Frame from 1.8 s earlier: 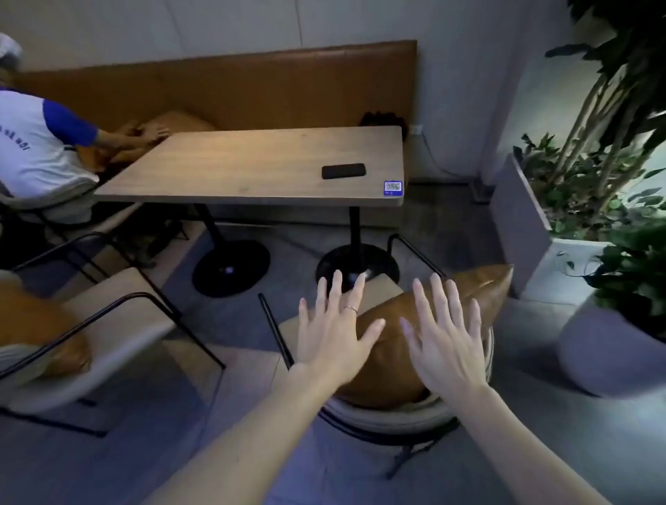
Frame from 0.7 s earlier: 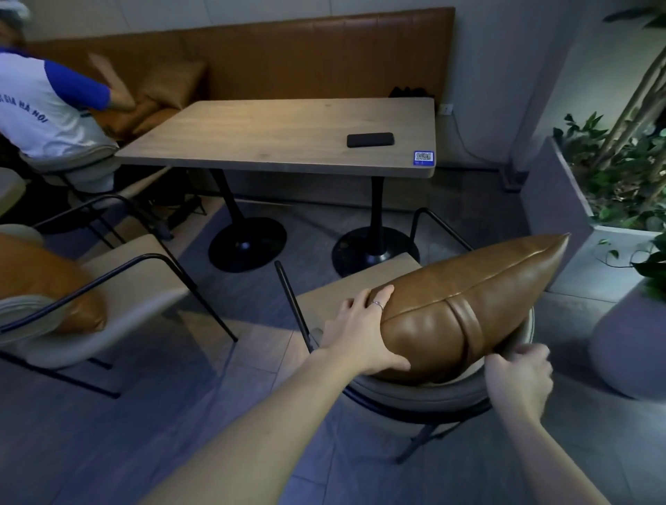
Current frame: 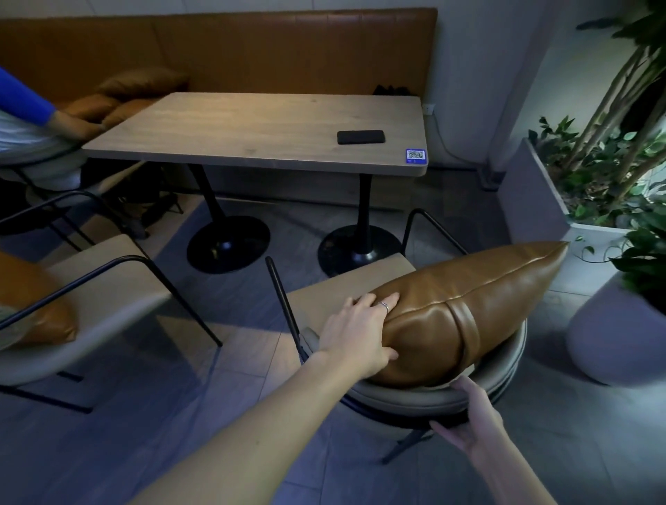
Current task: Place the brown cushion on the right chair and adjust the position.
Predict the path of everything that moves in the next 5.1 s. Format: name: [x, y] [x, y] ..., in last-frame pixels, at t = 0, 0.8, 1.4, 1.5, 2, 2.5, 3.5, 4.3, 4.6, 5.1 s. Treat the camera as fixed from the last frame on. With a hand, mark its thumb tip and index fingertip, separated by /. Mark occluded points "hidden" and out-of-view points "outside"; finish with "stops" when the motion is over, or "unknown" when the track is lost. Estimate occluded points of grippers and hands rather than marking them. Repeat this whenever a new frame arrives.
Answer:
dark brown leather cushion: [456, 310] [357, 280] [360, 288] [362, 293] [376, 299] [379, 298] [340, 253] [321, 227] [324, 226] [315, 213]
grey armchair with black metal frame: [404, 385] [322, 334] [324, 343] [324, 349] [337, 358] [338, 356] [321, 302] [324, 282] [330, 274] [325, 263]
left hand: [398, 348]/[395, 285] [309, 303]/[324, 249] [313, 309]/[328, 255] [312, 312]/[327, 258] [341, 324]/[332, 267] [348, 321]/[344, 269] [308, 264]/[308, 225] [370, 253]/[366, 200] [416, 250]/[410, 198] [394, 233]/[395, 199]
right hand: [443, 382]/[446, 390] [350, 346]/[356, 358] [351, 343]/[368, 367] [351, 345]/[363, 366] [352, 344]/[368, 370] [353, 346]/[368, 365] [316, 286]/[335, 315] [366, 282]/[388, 306] [366, 263]/[374, 287] [349, 258]/[360, 278]

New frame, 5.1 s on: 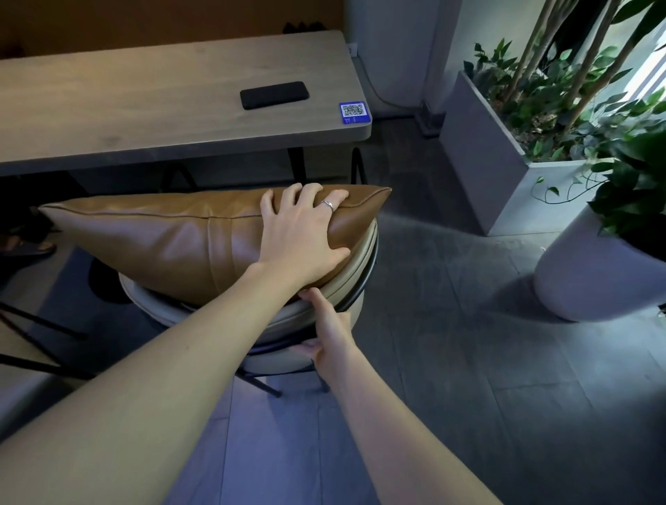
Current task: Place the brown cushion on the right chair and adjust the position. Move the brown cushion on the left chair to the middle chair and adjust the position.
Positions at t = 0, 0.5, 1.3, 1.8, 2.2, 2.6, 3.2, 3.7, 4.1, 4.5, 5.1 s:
dark brown leather cushion: [216, 242] [216, 247] [222, 240] [225, 241] [226, 242] [227, 242] [221, 242] [256, 239] stops
grey armchair with black metal frame: [255, 312] [253, 314] [259, 308] [260, 308] [262, 306] [259, 309] [265, 307] [140, 310] stops
left hand: [351, 241]/[341, 187] [358, 243]/[342, 190] [364, 233]/[349, 180] [367, 230]/[350, 179] [366, 226]/[348, 176] [363, 226]/[344, 178] [362, 239]/[348, 177] [162, 213]/[146, 162] unknown
right hand: [293, 291]/[316, 304] [334, 265]/[371, 250] [342, 272]/[382, 246] [347, 267]/[383, 237] [352, 261]/[386, 239] [352, 261]/[385, 232] [348, 260]/[376, 255] [196, 253]/[230, 243] unknown

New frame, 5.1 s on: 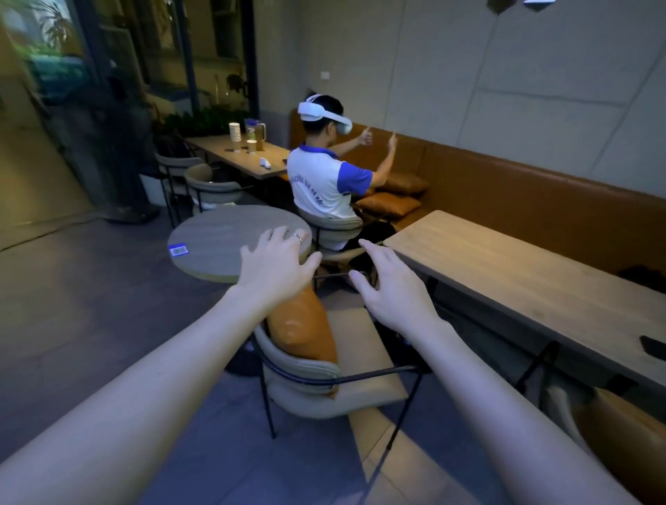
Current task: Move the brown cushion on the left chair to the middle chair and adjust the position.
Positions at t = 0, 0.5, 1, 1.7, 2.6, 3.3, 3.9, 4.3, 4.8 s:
tan leather cushion: [302, 325] [294, 308] [296, 319] [300, 327] [307, 331] [332, 328] [370, 320] [378, 314] [386, 317]
grey armchair with black metal frame: [333, 364] [333, 364] [335, 369] [338, 371] [321, 379] [338, 376] [365, 367] [373, 361] [377, 364]
left hand: [317, 250]/[304, 230] [281, 262]/[271, 249] [283, 273]/[261, 274] [288, 286]/[266, 284] [285, 277]/[270, 288] [301, 278]/[290, 294] [340, 276]/[329, 291] [348, 278]/[335, 286] [354, 282]/[345, 291]
right hand: [353, 269]/[362, 237] [291, 285]/[304, 266] [267, 312]/[298, 293] [271, 324]/[292, 300] [262, 338]/[273, 367] [299, 330]/[320, 365] [350, 326]/[362, 348] [361, 320]/[378, 351] [362, 324]/[388, 358]

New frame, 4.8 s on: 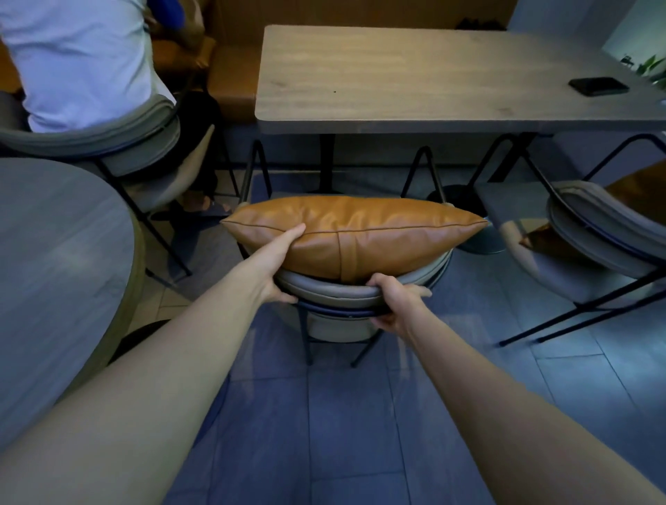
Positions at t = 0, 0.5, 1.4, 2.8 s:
tan leather cushion: [354, 235] [365, 227] [366, 218] [378, 221]
grey armchair with black metal frame: [343, 286] [354, 277] [348, 264] [356, 269]
left hand: [312, 225]/[284, 248] [324, 219]/[296, 247] [314, 209]/[277, 234] [324, 215]/[284, 244]
right hand: [367, 282]/[426, 293] [373, 274]/[431, 276] [313, 279]/[340, 273] [327, 291]/[349, 281]

